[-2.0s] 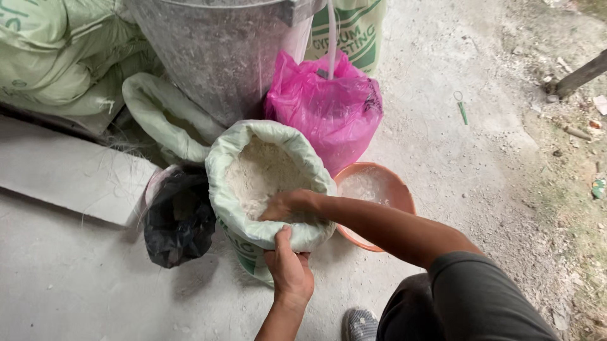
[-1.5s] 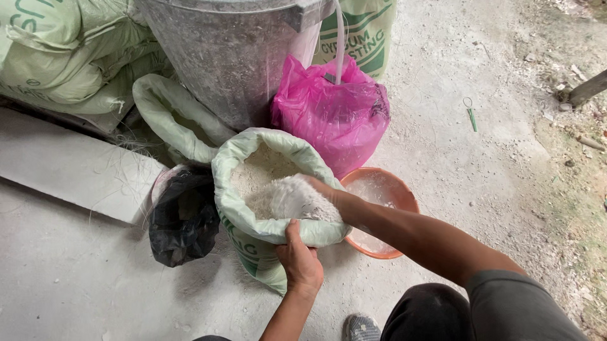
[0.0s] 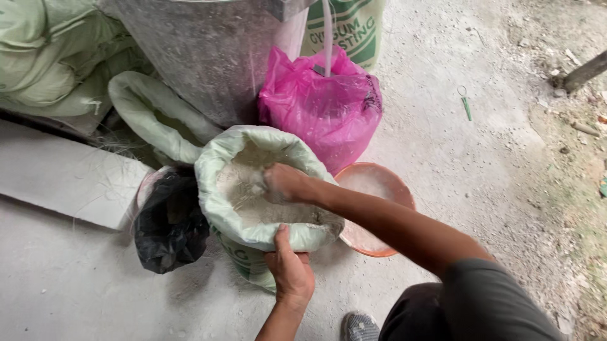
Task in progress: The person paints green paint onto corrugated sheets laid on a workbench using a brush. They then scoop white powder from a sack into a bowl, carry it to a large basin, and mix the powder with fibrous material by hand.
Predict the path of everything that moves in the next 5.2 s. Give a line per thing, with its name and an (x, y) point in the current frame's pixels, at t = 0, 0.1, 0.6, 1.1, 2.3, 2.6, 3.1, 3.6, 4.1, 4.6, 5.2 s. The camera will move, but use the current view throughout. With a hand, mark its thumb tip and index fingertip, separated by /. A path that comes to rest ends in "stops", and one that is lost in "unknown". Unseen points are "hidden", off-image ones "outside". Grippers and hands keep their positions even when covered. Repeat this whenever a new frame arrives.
right hand: (264, 191)/(263, 180) (255, 182)/(255, 168) (289, 217)/(286, 208) (293, 195)/(280, 198) (365, 201)/(363, 193) (255, 204)/(248, 189) (273, 220)/(268, 208) (297, 183)/(281, 190) (367, 181)/(352, 182) (361, 196)/(361, 199) (268, 188)/(270, 181)

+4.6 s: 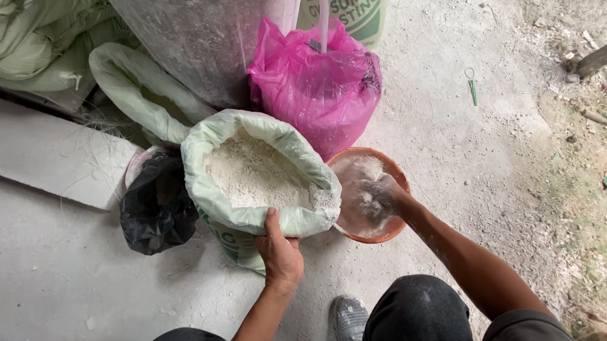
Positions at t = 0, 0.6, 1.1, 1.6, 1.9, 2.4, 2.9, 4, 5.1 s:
left hand: (270, 212)/(269, 203) (282, 213)/(275, 201) (287, 211)/(287, 203) (292, 203)/(295, 192) (291, 203)/(291, 197) (286, 209)/(283, 205) (286, 211)/(283, 204) (291, 207)/(297, 199) (286, 209)/(287, 203)
right hand: (359, 181)/(358, 185) (261, 172)/(263, 164) (276, 186)/(281, 181) (285, 194)/(285, 194) (304, 195)/(303, 188) (363, 188)/(360, 185) (367, 181)/(372, 183) (287, 191)/(286, 193) (371, 178)/(358, 181)

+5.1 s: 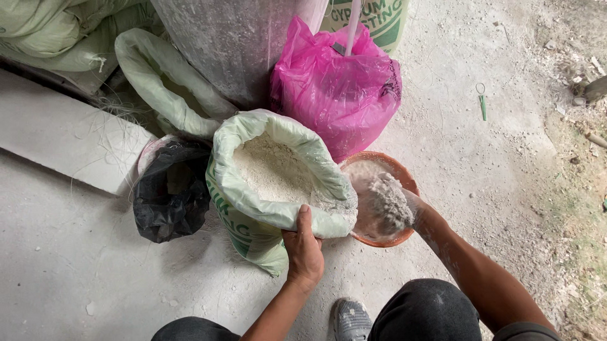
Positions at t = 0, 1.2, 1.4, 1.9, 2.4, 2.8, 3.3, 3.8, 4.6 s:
open pale green gypsum sack: (275, 185) (277, 180) (277, 184) (278, 185) (277, 184) (277, 183) (277, 182) (261, 170) (265, 173)
left hand: (301, 209)/(300, 203) (302, 207)/(309, 203) (304, 207)/(313, 202) (311, 202)/(317, 195) (305, 207)/(298, 197) (301, 207)/(295, 198) (293, 209)/(287, 200) (267, 206)/(269, 195) (222, 214)/(219, 203)
right hand: (381, 185)/(367, 187) (277, 189)/(280, 185) (297, 195)/(299, 196) (325, 166)/(315, 173) (383, 175)/(369, 178) (374, 185)/(374, 189) (377, 190)/(380, 182) (295, 156)/(302, 168) (233, 142)/(229, 106)

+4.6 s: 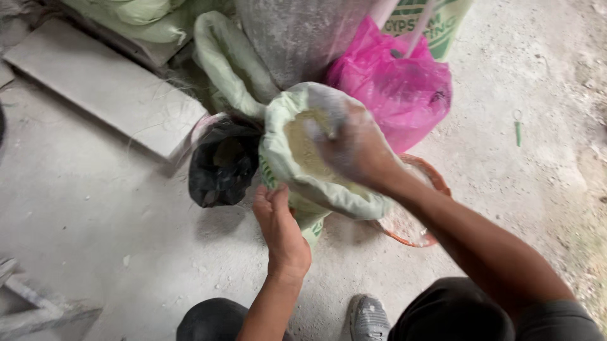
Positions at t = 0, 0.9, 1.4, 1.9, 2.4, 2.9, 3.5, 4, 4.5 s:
orange plastic bowl: (413, 201) (413, 201) (413, 201) (413, 201) (413, 201) (413, 201) (402, 206) (408, 211) (443, 318)
left hand: (278, 190)/(271, 182) (142, 230)/(159, 212) (161, 219)/(173, 203) (157, 209)/(168, 197) (215, 232)/(228, 209) (355, 256)/(351, 251) (357, 205)/(347, 203) (360, 217)/(353, 211) (346, 303)/(336, 294)
right hand: (308, 123)/(311, 90) (233, 158)/(235, 150) (233, 141)/(233, 142) (222, 190)/(229, 195) (376, 225)/(371, 232) (399, 195)/(397, 194) (417, 189)/(429, 193) (427, 201)/(428, 206) (458, 316)/(459, 324)

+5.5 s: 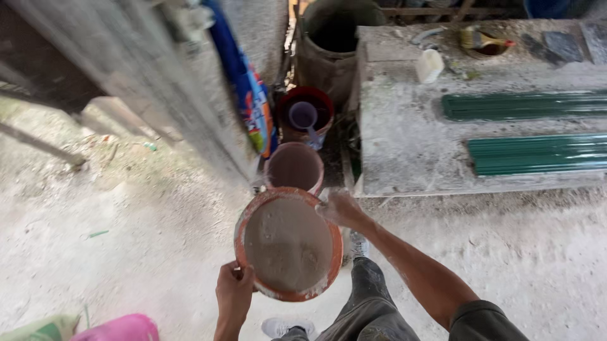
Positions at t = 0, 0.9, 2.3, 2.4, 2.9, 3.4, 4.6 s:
orange plastic bowl: (288, 243) (404, 129) (398, 130) stops
left hand: (251, 266)/(243, 266) (357, 154)/(350, 153) (273, 236)/(289, 233) (279, 230)/(298, 226) (345, 235)/(358, 241) (419, 225)/(424, 231) (323, 210)/(326, 208)
right hand: (319, 207)/(326, 207) (415, 128)/(421, 131) (252, 263)/(253, 239) (296, 243)/(303, 225) (333, 258)/(341, 236) (455, 259)/(443, 268) (343, 231)/(323, 224)

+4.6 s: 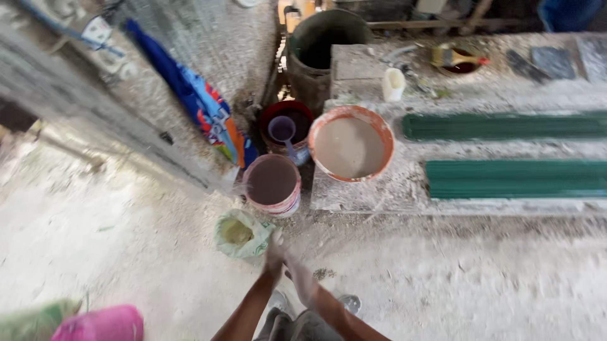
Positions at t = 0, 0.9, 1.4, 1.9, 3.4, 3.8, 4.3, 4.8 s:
left hand: (280, 228)/(291, 226) (268, 275)/(264, 271) (215, 258)/(217, 260) (100, 318)/(120, 314) outside outside outside outside
right hand: (291, 253)/(277, 243) (342, 278)/(364, 264) (240, 242)/(244, 223) (118, 279)/(128, 259) outside outside outside outside

